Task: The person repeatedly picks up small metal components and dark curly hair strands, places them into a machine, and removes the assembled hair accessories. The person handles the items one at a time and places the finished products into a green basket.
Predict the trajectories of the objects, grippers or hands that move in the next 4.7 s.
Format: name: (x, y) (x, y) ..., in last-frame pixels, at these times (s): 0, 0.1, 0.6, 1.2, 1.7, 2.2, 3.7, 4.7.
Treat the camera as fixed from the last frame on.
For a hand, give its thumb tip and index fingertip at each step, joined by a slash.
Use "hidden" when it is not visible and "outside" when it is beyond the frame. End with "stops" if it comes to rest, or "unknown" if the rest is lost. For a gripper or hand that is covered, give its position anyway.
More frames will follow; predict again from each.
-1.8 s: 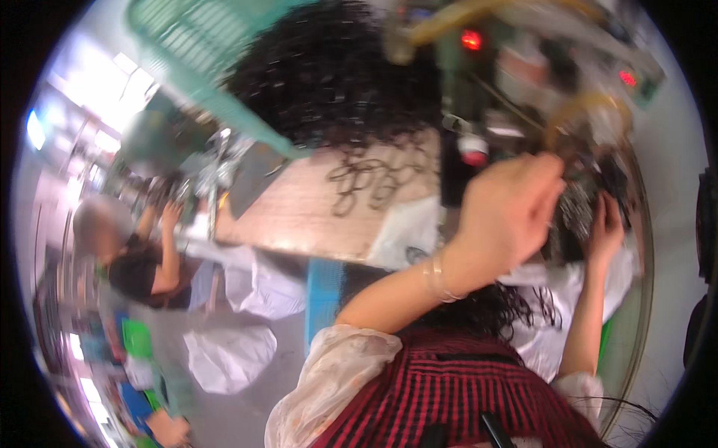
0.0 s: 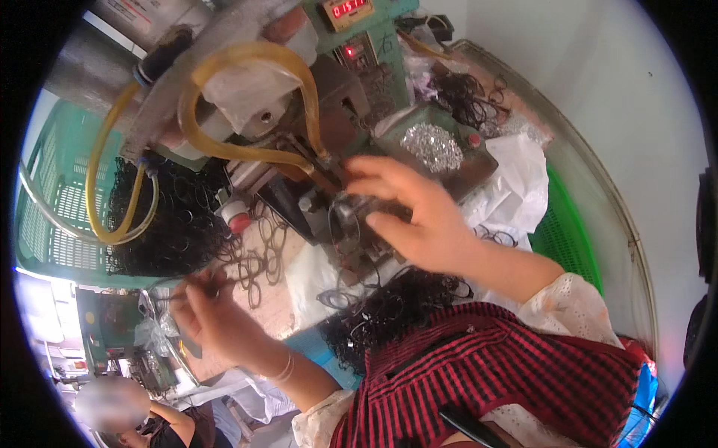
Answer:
black eyeglass frame: (193, 291) (221, 298) (325, 166) (335, 162) (335, 162) (335, 162) hidden hidden
black eyeglass frame: hidden hidden hidden hidden (262, 248) (262, 246) (313, 179) (340, 160)
left hand: (191, 286)/(189, 280) (202, 306)/(193, 293) (334, 186)/(323, 178) (226, 292)/(214, 289) (280, 254)/(275, 250) (250, 240)/(248, 240) (325, 200)/(313, 187) (164, 300)/(167, 286)
right hand: (374, 217)/(355, 174) (409, 178)/(393, 156) (440, 130)/(441, 124) (449, 140)/(443, 128) (454, 152)/(452, 142) (386, 163)/(379, 151) (442, 151)/(442, 141) (435, 141)/(433, 133)

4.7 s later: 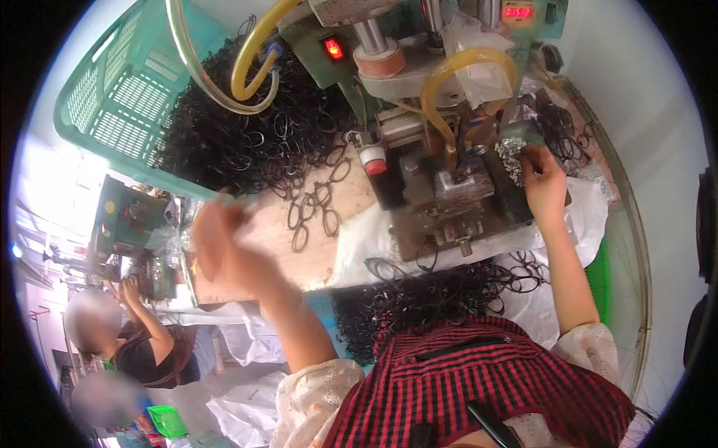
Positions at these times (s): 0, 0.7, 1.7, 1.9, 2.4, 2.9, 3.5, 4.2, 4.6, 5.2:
black eyeglass frame: (328, 208) (334, 188) (381, 176) (330, 210) (359, 151) (385, 183) (459, 157) (473, 142) stops
black eyeglass frame: hidden hidden hidden hidden hidden hidden hidden hidden (300, 205) (318, 192)
left hand: (213, 211)/(221, 198) (331, 184)/(319, 191) (333, 162)/(319, 145) (312, 218)/(303, 202) (342, 164)/(324, 159) (321, 207)/(321, 185) (441, 174)/(433, 162) (381, 209)/(371, 199) (297, 200)/(295, 198) (323, 189)/(322, 194)
right hand: (525, 157)/(525, 149) (478, 161)/(480, 138) (522, 163)/(526, 158) (532, 167)/(537, 165) (535, 161)/(535, 159) (457, 170)/(456, 141) (512, 157)/(515, 146) (510, 169)/(508, 156) (513, 148)/(512, 142) (500, 172)/(497, 156)

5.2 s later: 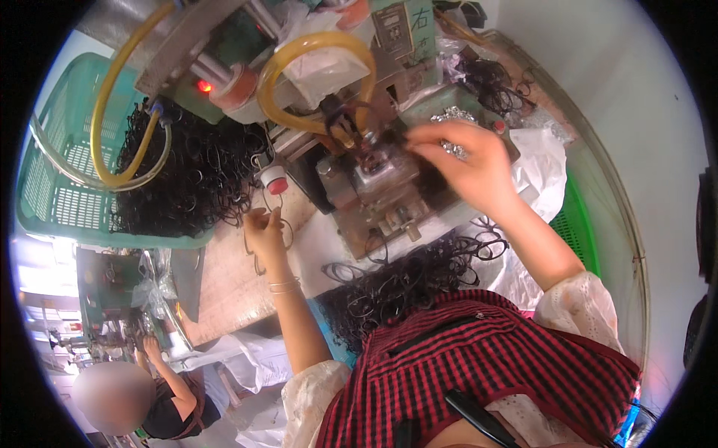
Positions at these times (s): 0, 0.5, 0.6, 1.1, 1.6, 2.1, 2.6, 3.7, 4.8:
black eyeglass frame: (267, 211) (226, 186) (230, 196) (341, 133) (359, 129) (359, 129) (359, 129) hidden hidden
black eyeglass frame: hidden hidden hidden (256, 246) (256, 246) (270, 238) (277, 234) hidden hidden
bunch of black eyeglass frames: (406, 286) (406, 286) (406, 286) (406, 286) (406, 286) (406, 286) (406, 286) (403, 290) (359, 302)
left hand: (271, 207)/(272, 211) (216, 196)/(204, 189) (230, 202)/(212, 193) (351, 153)/(342, 147) (353, 194)/(334, 181) (269, 232)/(270, 240) (289, 235)/(274, 235) (299, 326)/(303, 324) (323, 307)/(321, 297)
right hand: (425, 147)/(418, 132) (374, 154)/(370, 114) (377, 160)/(373, 117) (453, 132)/(458, 124) (457, 116)/(451, 107) (472, 126)/(469, 113) (412, 142)/(406, 116) (513, 242)/(504, 225) (426, 267)/(420, 242)

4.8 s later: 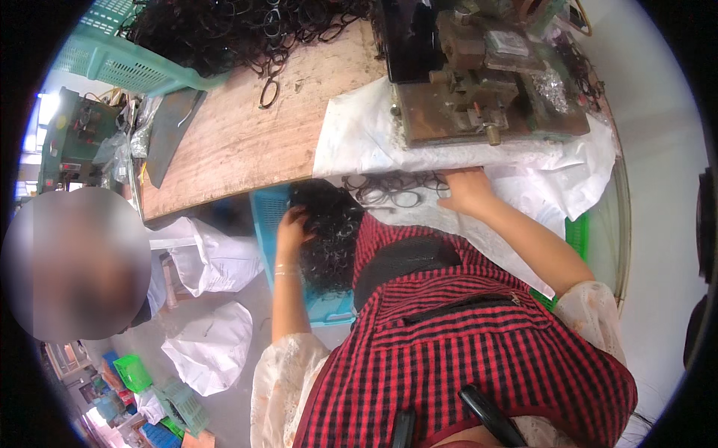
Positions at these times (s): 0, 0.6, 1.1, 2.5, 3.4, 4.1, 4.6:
bunch of black eyeglass frames: (342, 224) (321, 242) stops
large heap of black eyeglass frames: (236, 28) (236, 28) hidden outside outside (211, 16) (213, 6)
left hand: (305, 215)/(304, 205) (293, 250)/(298, 242) (352, 204)/(356, 211) (211, 19)/(206, 27) (175, 3)/(190, 6) (232, 41)/(223, 35) (239, 109)/(221, 107)
right hand: (443, 201)/(445, 173) (357, 231)/(348, 217) (438, 169)/(443, 160) (271, 6)/(268, 27) outside outside (180, 46)/(160, 34)

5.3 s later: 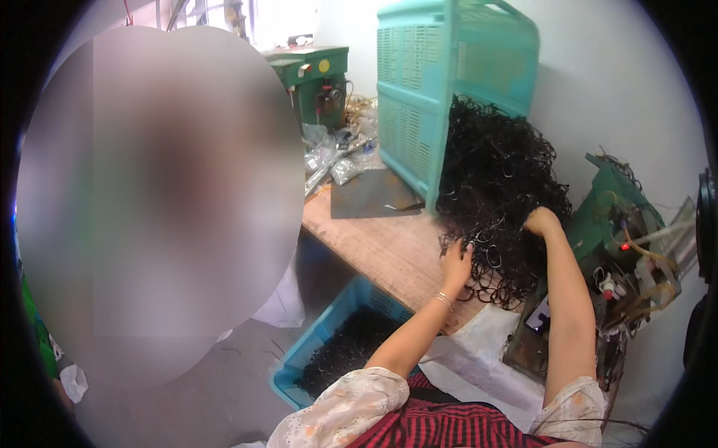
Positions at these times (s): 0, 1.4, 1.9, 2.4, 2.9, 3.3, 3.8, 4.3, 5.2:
black eyeglass frame: hidden (464, 281) (557, 300) (484, 386) stops
black eyeglass frame: hidden hidden hidden hidden hidden (450, 215) (539, 264) (558, 311) (504, 381)
left hand: (469, 248)/(460, 239) (536, 298)/(537, 293) (600, 318)/(600, 312) (565, 327)/(573, 313) (475, 240)/(471, 235) (470, 216)/(474, 204) (581, 280)/(583, 268) (595, 321)/(595, 316) (528, 250)/(526, 243)
right hand: (529, 223)/(528, 220) (577, 363)/(580, 361) (596, 352)/(596, 351) (588, 352)/(590, 347) (587, 363)/(589, 357) (586, 370)/(589, 363) (585, 326)/(595, 311) (581, 355)/(587, 351) (590, 343)/(593, 337)

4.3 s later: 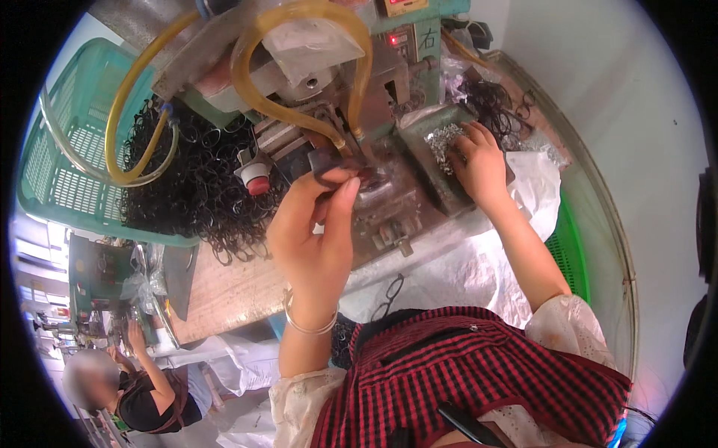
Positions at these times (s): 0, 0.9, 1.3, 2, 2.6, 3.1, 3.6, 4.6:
black eyeglass frame: (346, 176) (376, 294) stops
black eyeglass frame: hidden hidden (255, 192) (233, 227) (315, 184) (359, 145) (349, 150) (349, 150)
left hand: (349, 187)/(341, 182) (247, 181)/(237, 181) (272, 195)/(259, 195) (242, 230)/(236, 227) (325, 205)/(307, 201) (362, 166)/(346, 155) (279, 327)/(255, 332) (245, 223)/(241, 218)
right hand: (456, 153)/(458, 143) (461, 121)/(459, 110) (484, 151)/(482, 141) (384, 172)/(385, 137) (439, 140)/(433, 128) (457, 138)/(458, 133) (449, 145)/(447, 134) (379, 167)/(380, 134)

